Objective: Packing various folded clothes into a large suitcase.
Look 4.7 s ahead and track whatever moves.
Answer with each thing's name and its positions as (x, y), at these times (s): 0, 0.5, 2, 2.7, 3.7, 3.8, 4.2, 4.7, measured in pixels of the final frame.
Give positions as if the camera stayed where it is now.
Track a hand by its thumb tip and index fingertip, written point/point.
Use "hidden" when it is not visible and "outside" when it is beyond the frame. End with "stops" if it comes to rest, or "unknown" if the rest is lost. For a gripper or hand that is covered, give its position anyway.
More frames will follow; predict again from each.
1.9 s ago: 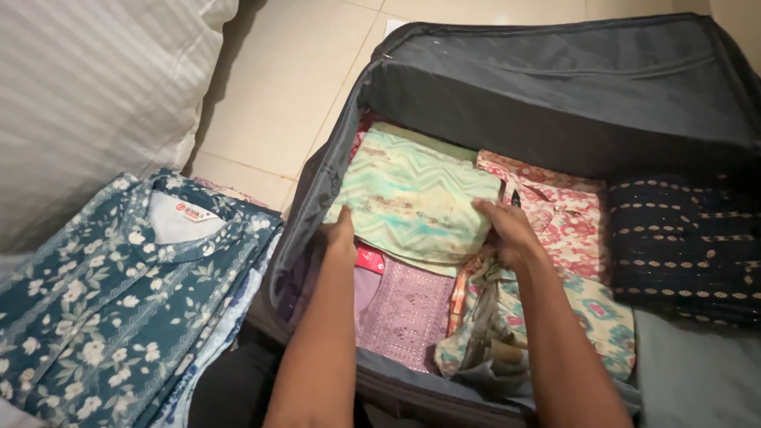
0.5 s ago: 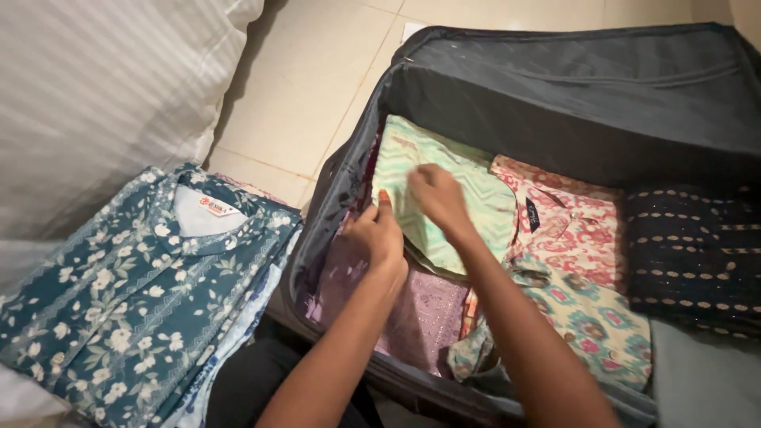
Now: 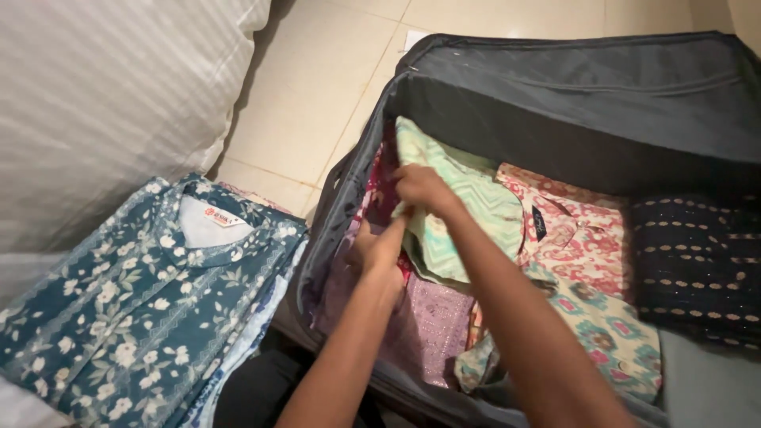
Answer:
mint green chevron-print garment: (461, 208) (520, 184) (570, 295) (505, 276) (587, 246) (564, 241) (522, 265) (522, 264)
left hand: (405, 214)/(379, 204) (381, 211)/(376, 208) (519, 256)/(516, 246) (453, 255)/(430, 279) (494, 197)/(521, 217) (478, 206)/(507, 224) (464, 226)/(476, 248) (481, 250)/(476, 230)
right hand: (402, 189)/(393, 175) (554, 178)/(538, 145) (646, 307)/(638, 312) (583, 281)/(585, 286) (526, 151)/(529, 145) (597, 147)/(596, 142) (607, 270)/(612, 278) (584, 276)/(586, 289)

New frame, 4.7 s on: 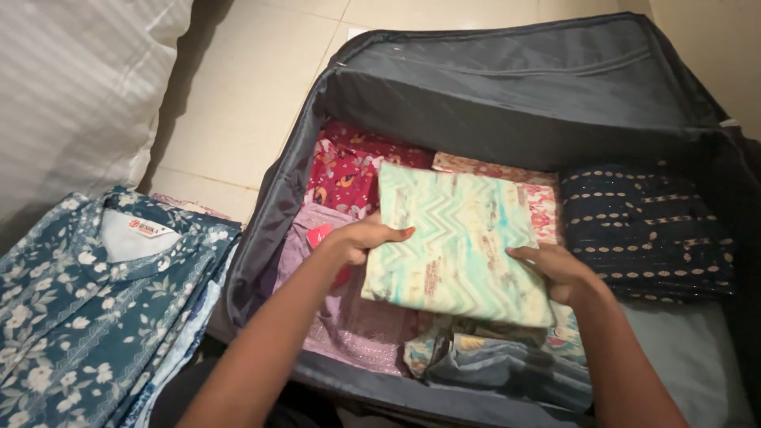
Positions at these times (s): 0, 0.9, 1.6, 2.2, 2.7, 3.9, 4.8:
mint green chevron-print garment: (455, 244) (452, 257) (476, 265) (468, 269) (501, 246) (484, 254) (389, 220)
left hand: (414, 233)/(412, 215) (364, 204)/(379, 225) (401, 259)/(405, 251) (412, 260)/(393, 215) (370, 209)/(370, 168) (468, 277)/(468, 238) (327, 153)/(358, 162)
right hand: (510, 248)/(516, 260) (478, 234)/(475, 207) (425, 222)/(424, 199) (525, 238)/(511, 239) (661, 224)/(636, 200) (624, 281)/(620, 249) (445, 187)/(457, 172)

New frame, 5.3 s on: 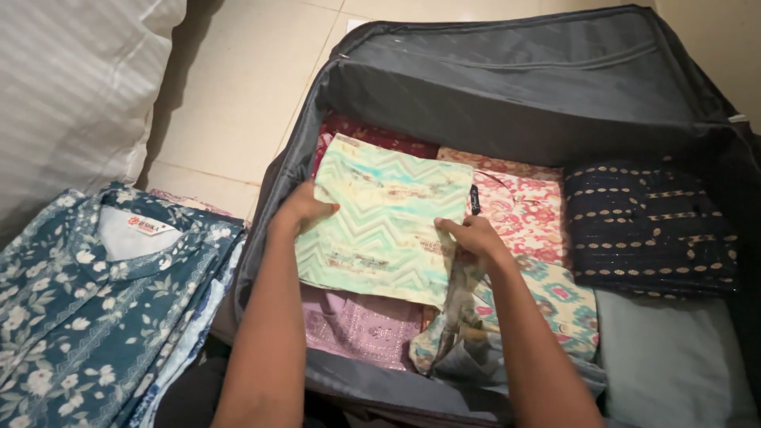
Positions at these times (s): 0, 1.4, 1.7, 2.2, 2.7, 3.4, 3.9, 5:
mint green chevron-print garment: (383, 220) (475, 208) (460, 233) (457, 237) (470, 239) (467, 244) (466, 253) (459, 252)
left hand: (342, 209)/(339, 192) (364, 173)/(415, 193) (424, 238)/(419, 222) (422, 231)/(401, 206) (418, 257)/(430, 226) (419, 273)/(424, 244) (426, 223)/(404, 207) (404, 210)/(388, 215)
right hand: (438, 221)/(450, 235) (486, 269)/(468, 276) (493, 268)/(485, 278) (516, 244)/(524, 264) (532, 235)/(548, 235) (418, 285)/(421, 242) (510, 223)/(534, 196) (525, 235)/(534, 250)

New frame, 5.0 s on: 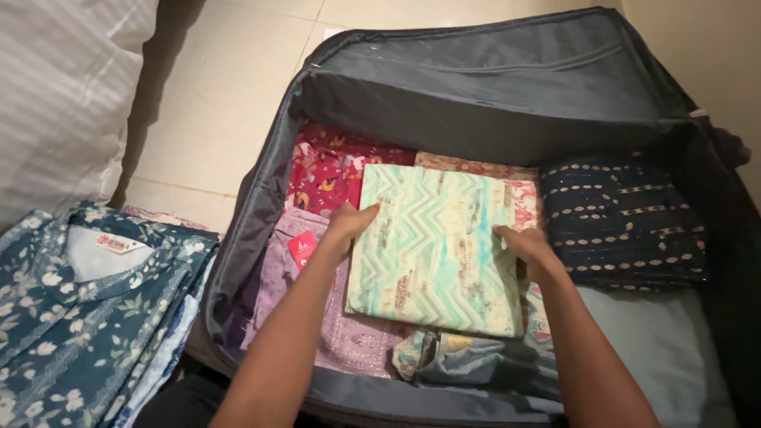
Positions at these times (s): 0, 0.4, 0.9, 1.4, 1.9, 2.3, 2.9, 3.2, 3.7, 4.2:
mint green chevron-print garment: (435, 250) (438, 243) (439, 242) (355, 233) (36, 306) (8, 354) (37, 345) outside (8, 340) (8, 340)
left hand: (378, 210)/(363, 216) (392, 238)/(386, 206) (391, 221)/(394, 187) (243, 205)/(297, 194) outside/(11, 244) outside outside outside outside outside
right hand: (497, 230)/(508, 243) (486, 246)/(489, 240) (504, 251)/(496, 209) (449, 291)/(432, 224) (113, 367)/(118, 297) (50, 408)/(78, 324) (97, 378)/(138, 322) (15, 394)/(55, 327) outside (83, 250)/(125, 205)

